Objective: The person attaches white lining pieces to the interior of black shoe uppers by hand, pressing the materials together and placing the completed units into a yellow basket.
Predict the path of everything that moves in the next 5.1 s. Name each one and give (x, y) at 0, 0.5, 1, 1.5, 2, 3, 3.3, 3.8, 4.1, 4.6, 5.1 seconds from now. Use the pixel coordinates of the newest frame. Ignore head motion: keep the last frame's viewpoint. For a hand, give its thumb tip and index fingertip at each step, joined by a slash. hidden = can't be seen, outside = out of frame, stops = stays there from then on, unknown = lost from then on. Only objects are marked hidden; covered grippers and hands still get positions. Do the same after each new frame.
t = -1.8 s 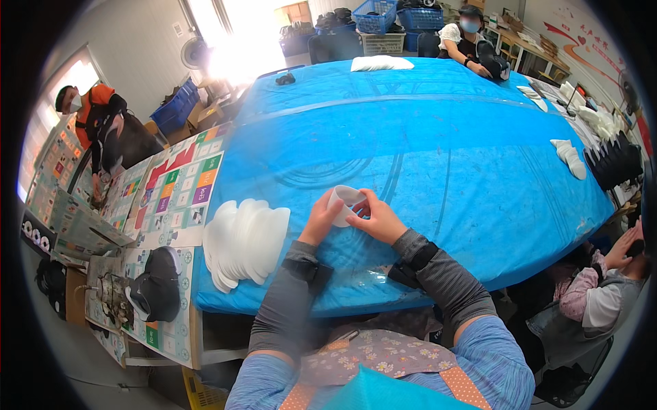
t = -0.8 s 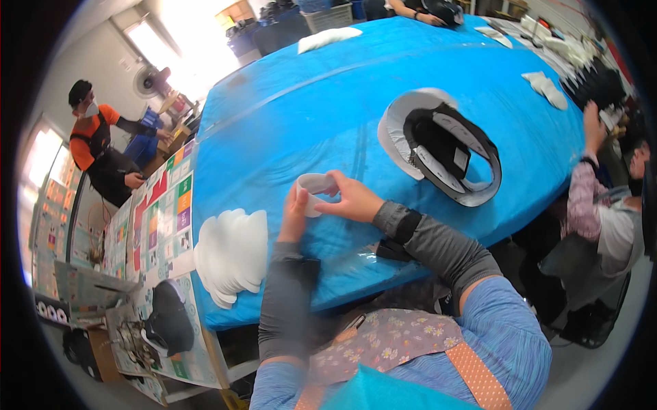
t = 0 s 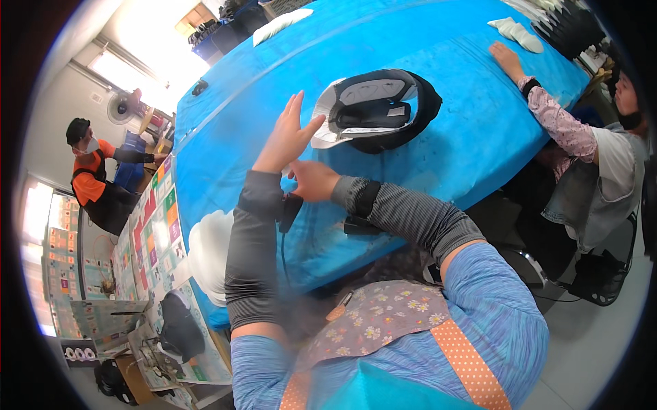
white lining piece: hidden hidden hidden (291, 114) (322, 93) (553, 81) (350, 249) (299, 304) (303, 302) (263, 276) (263, 272)
black shoe upper with white toe lining: (377, 111) (390, 103) (263, 119) (298, 214) (298, 214) (310, 231) (297, 254) (321, 261) (314, 270) (320, 270) (323, 271)
left hand: (322, 118)/(299, 91) (320, 111)/(317, 114) (243, 181)/(253, 172) (352, 301)/(360, 275) (232, 192)/(226, 177) (242, 239)/(228, 215) (258, 286)/(225, 268) (237, 284)/(221, 248) (251, 272)/(246, 243) stops
right hand: (278, 200)/(283, 169) (279, 200)/(273, 167) (280, 189)/(297, 155) (290, 132)/(312, 103) (354, 108)/(345, 61) (610, 217)/(533, 101) (379, 278)/(359, 206) (335, 331)/(312, 268) (350, 336)/(330, 267) (292, 304)/(304, 256) (291, 299)/(304, 255)

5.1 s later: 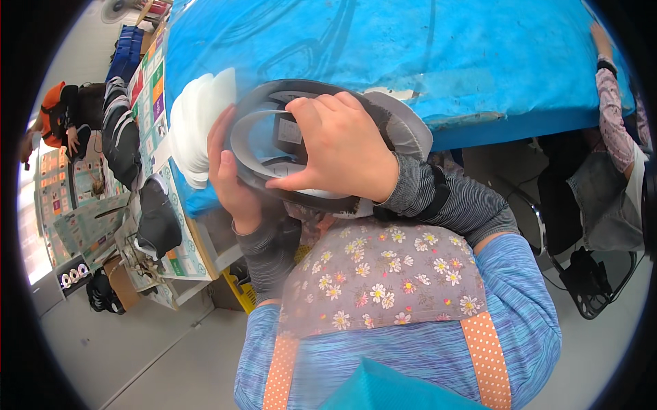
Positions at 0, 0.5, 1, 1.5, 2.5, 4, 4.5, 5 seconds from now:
black shoe upper with white toe lining: (326, 147) (330, 146) (330, 144) (332, 144) (338, 147) (328, 137) (321, 133) (318, 173)
left hand: (224, 151)/(227, 107) (215, 151)/(230, 107) (216, 151)/(229, 108) (211, 153)/(228, 108) (247, 124)/(237, 119) (190, 150)/(236, 105) (200, 152)/(239, 105) (190, 155)/(210, 121)
right hand: (276, 184)/(302, 124) (280, 184)/(297, 117) (283, 185)/(292, 112) (276, 182)/(285, 114) (268, 181)/(276, 122) (278, 186)/(252, 179) (280, 185)/(253, 178) (244, 114)/(238, 109)

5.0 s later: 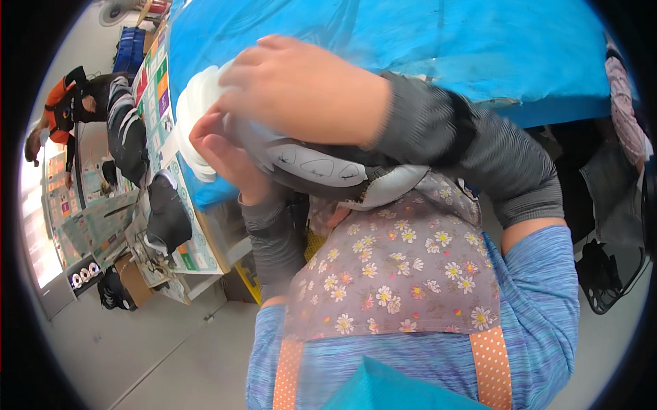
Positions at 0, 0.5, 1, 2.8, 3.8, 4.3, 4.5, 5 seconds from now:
white lining piece: (246, 135) (254, 105) (262, 89) (291, 96) (299, 104) (295, 94) (295, 79) (305, 75)
black shoe upper with white toe lining: (328, 159) (343, 151) (343, 146) (342, 181) (344, 187) (351, 183) (348, 171) (357, 166)
left hand: (196, 146)/(215, 111) (271, 127)/(247, 116) (256, 116)/(246, 122) (274, 107)/(273, 93) (287, 98)/(287, 88) (280, 107)/(270, 95) (277, 100)/(261, 97) (280, 104)/(265, 103)
right hand: (250, 101)/(244, 96) (267, 71)/(261, 70) (291, 74)/(275, 60) (312, 87)/(320, 74) (320, 95)/(325, 84) (329, 81)/(333, 73) (326, 65)/(334, 59) (336, 69)/(337, 54)

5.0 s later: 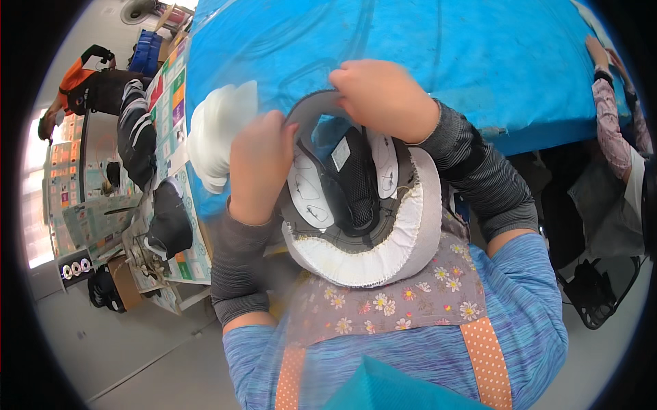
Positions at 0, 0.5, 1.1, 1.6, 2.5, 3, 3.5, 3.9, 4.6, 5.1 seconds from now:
white lining piece: (316, 106) (317, 109) (309, 88) hidden hidden hidden hidden hidden hidden hidden
black shoe upper with white toe lining: (357, 190) (358, 192) (351, 170) (311, 84) (316, 105) (285, 148) (287, 151) (292, 133) (327, 162) (337, 161)
left hand: (292, 130)/(279, 127) (309, 149)/(283, 115) (283, 123)/(276, 121) (304, 82)/(304, 91) (319, 109)/(293, 86) (234, 132)/(225, 114) (246, 138)/(240, 120) (233, 134)/(232, 121) (276, 117)/(272, 102) (292, 110)/(284, 93)
right hand: (343, 102)/(345, 88) (352, 111)/(350, 93) (349, 91)/(361, 83) (315, 74)/(320, 50) (330, 117)/(360, 130) (359, 97)/(339, 79) (384, 123)/(333, 115) (353, 109)/(351, 71) (330, 95)/(323, 81) (316, 89)/(317, 75)

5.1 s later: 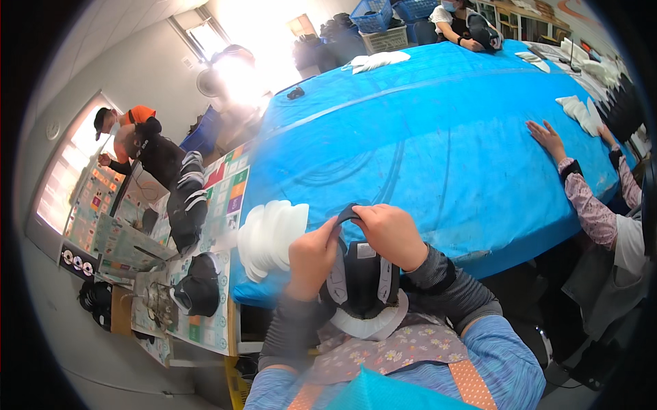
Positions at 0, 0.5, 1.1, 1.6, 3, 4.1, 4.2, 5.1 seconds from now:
black shoe upper with white toe lining: (362, 274) (366, 273) (363, 273) (360, 272) (381, 257) (168, 215) (160, 228) (190, 285)
left hand: (338, 233)/(335, 220) (345, 229)/(345, 215) (339, 233)/(337, 223) (332, 236)/(330, 229) (354, 237)/(352, 235) (200, 303)/(181, 312) (197, 302)/(178, 313) (165, 315)/(162, 311)
right hand: (357, 222)/(359, 212) (360, 223)/(363, 215) (372, 223)/(368, 216) (385, 234)/(394, 234) (388, 240)/(401, 243) (163, 242)/(152, 231) (154, 246)/(145, 236) (164, 282)/(158, 260)

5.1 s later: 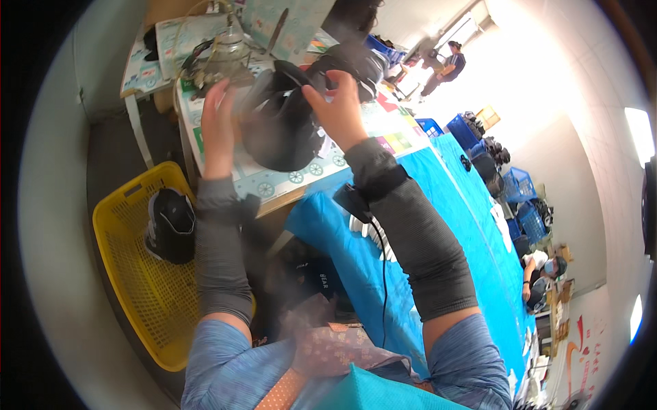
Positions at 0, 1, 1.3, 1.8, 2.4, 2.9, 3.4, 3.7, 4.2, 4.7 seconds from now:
black shoe upper with white toe lining: (282, 118) (275, 126) (266, 123) (311, 135) stops
black shoe upper with white toe lining: hidden hidden hidden hidden hidden hidden (484, 316) (477, 317) (508, 339) (512, 348)
white lining piece: hidden hidden hidden (403, 241) (403, 241) (399, 237) (402, 238) (401, 240) (399, 240) (458, 261)
left hand: (230, 91)/(226, 79) (268, 93)/(264, 81) (258, 95)/(252, 93) (356, 74)/(353, 63) (378, 238)/(387, 216) (378, 224)/(377, 217) (382, 225)/(383, 218) (382, 227)/(383, 219) (382, 226)/(380, 216) (447, 246)/(448, 235)
right hand: (305, 89)/(331, 71) (296, 122)/(321, 115) (389, 233)/(385, 215) (477, 295)/(474, 292) (458, 291)/(459, 289) (458, 292)/(458, 291) (456, 291)/(457, 287) (447, 287)/(464, 280) (490, 316)/(500, 331) (475, 296)/(488, 289)

